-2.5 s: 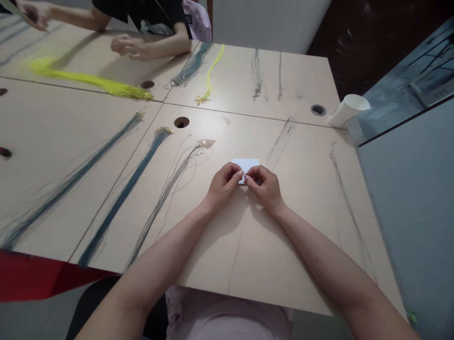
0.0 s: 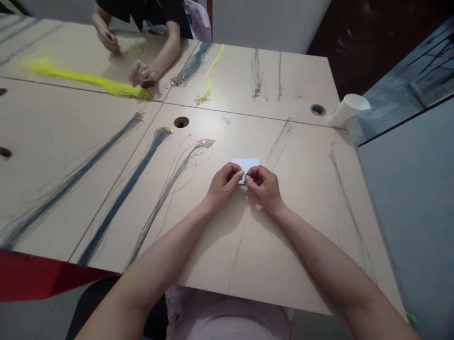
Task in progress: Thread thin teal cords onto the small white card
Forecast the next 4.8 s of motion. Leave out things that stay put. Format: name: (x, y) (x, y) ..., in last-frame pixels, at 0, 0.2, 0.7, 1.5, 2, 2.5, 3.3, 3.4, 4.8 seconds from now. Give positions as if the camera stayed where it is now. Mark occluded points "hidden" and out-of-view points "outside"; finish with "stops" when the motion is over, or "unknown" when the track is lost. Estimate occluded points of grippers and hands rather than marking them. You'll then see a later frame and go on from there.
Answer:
single thin teal cord: (240, 240) (240, 240) (240, 240) (240, 240) (240, 240) (240, 240) (237, 240) (237, 241) (232, 245)

